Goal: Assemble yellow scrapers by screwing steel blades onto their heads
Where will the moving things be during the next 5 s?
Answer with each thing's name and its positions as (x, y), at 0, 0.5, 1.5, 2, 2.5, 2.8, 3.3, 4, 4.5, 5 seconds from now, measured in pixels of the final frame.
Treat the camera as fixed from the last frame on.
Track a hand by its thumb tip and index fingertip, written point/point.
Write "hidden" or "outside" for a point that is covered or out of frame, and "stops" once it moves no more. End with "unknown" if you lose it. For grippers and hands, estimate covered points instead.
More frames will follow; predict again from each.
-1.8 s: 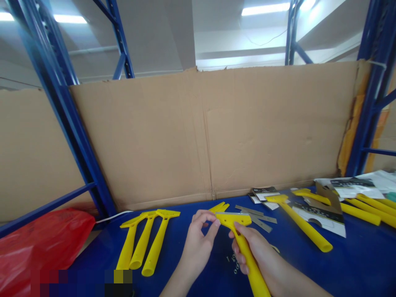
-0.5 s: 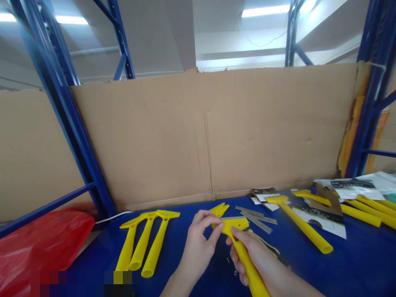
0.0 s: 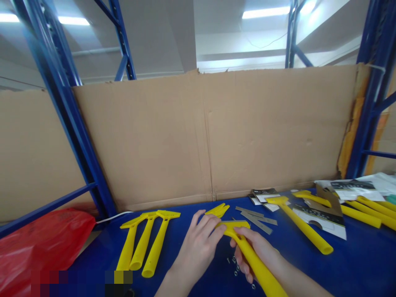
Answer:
yellow scraper with steel blade: (246, 249) (258, 231) (213, 202) (212, 202) (222, 203) (224, 204) (221, 203) (228, 205) (224, 203) (213, 204)
left hand: (218, 230)/(227, 229) (216, 228)/(224, 226) (224, 224)/(220, 222) (224, 225)/(219, 224) (227, 234)/(225, 233) (226, 235)/(226, 236) (228, 235)/(227, 234) (226, 237)/(226, 237) (231, 232)/(227, 233) (223, 228)/(219, 227)
right hand: (234, 227)/(229, 243) (240, 218)/(227, 231) (229, 259)/(225, 264) (223, 245)/(222, 249) (226, 232)/(224, 238) (227, 229)/(225, 241) (226, 231)/(222, 242) (226, 232)/(232, 235) (225, 229)/(233, 238) (234, 218)/(237, 232)

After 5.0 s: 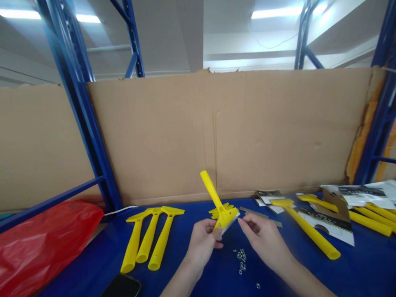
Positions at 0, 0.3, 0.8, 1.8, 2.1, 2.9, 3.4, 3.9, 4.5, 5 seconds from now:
yellow scraper with steel blade: (218, 203) (211, 202) (208, 203) (213, 203) (214, 201) stops
yellow and black screwdriver: (277, 249) (277, 249) (254, 234) (249, 235) (250, 232) (249, 232) (247, 232) (245, 229) (245, 233) (246, 234)
left hand: (227, 227)/(223, 226) (218, 223)/(216, 222) (215, 220)/(213, 219) (218, 225)/(218, 223) (216, 226)/(218, 224) (213, 227)/(216, 226) (216, 225)/(216, 225) (215, 226)/(217, 225) stops
right hand: (239, 217)/(242, 232) (251, 220)/(252, 223) (262, 240)/(256, 231) (255, 242)/(249, 236) (257, 236)/(256, 226) (261, 242)/(258, 227) (258, 225)/(258, 222) (262, 225)/(258, 223) (259, 232)/(254, 227) (261, 226)/(258, 220)

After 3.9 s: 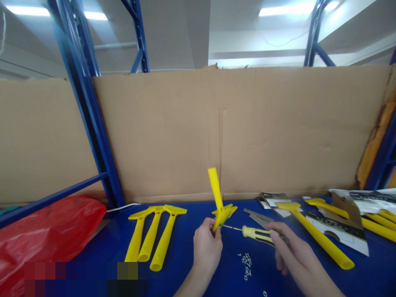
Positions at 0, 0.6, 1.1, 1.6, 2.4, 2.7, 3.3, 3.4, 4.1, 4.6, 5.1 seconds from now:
right hand: (269, 229)/(264, 226) (266, 236)/(260, 230) (268, 229)/(264, 223) (270, 226)/(266, 222) (267, 231)/(269, 217) (268, 228)/(270, 215) (266, 231)/(269, 214) (267, 231)/(266, 218) (268, 232)/(270, 213) (268, 232)/(270, 213) unknown

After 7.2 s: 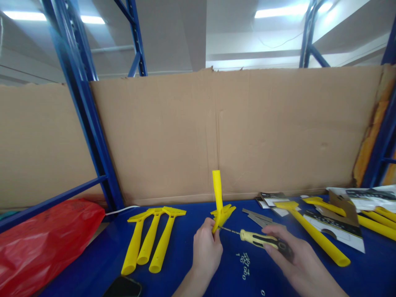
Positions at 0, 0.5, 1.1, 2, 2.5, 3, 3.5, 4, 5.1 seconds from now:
yellow scraper with steel blade: (219, 203) (217, 201) (216, 202) (221, 203) (217, 201) (215, 200) (214, 196) (267, 233) (264, 244)
yellow and black screwdriver: (255, 239) (254, 240) (254, 240) (255, 238) (254, 238) (253, 244) (263, 234) hidden (267, 236)
left hand: (213, 230)/(217, 231) (213, 229)/(216, 229) (215, 229)/(217, 229) (214, 230)/(217, 230) (213, 229)/(216, 228) (213, 225)/(216, 226) (211, 222)/(214, 225) (221, 226)/(227, 225) (242, 276)/(247, 276)
right hand: (264, 240)/(261, 234) (265, 243)/(263, 229) (264, 243)/(262, 229) (264, 237)/(260, 236) (263, 241)/(261, 230) (257, 241)/(253, 243) (269, 236)/(269, 239) unknown

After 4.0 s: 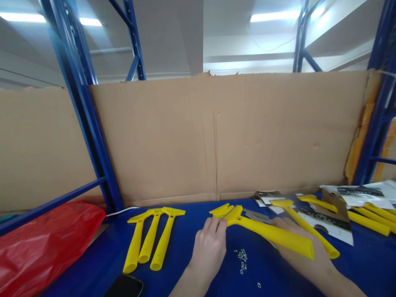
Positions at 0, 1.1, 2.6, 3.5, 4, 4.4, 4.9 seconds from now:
yellow scraper with steel blade: (263, 230) (260, 241) (243, 250) (243, 255) (249, 250) (252, 219) (209, 211)
left hand: (219, 225)/(226, 223) (240, 271)/(245, 271) (234, 228)/(226, 223) (231, 232)/(227, 232) (229, 252)/(242, 228) (226, 231)/(237, 221) (221, 222)/(223, 221)

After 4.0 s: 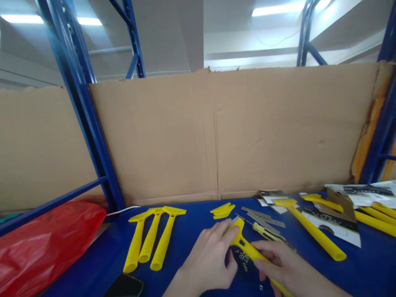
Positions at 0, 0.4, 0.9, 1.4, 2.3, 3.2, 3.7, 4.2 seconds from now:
yellow scraper with steel blade: (251, 251) (254, 219) (210, 210) (210, 206) (215, 205) (217, 207) (217, 206) (210, 204)
left hand: (230, 252)/(243, 228) (227, 232)/(238, 221) (222, 221)/(224, 221) (225, 225)/(223, 218) (232, 229)/(230, 223) (231, 232)/(229, 226) (232, 232)/(230, 227) (226, 226)/(224, 219)
right hand: (250, 260)/(243, 255) (269, 222)/(255, 245) (255, 255)/(245, 249) (248, 245)/(247, 251) (230, 221)/(227, 227) (231, 221)/(229, 229) (231, 222)/(236, 223) (246, 210)/(247, 214)

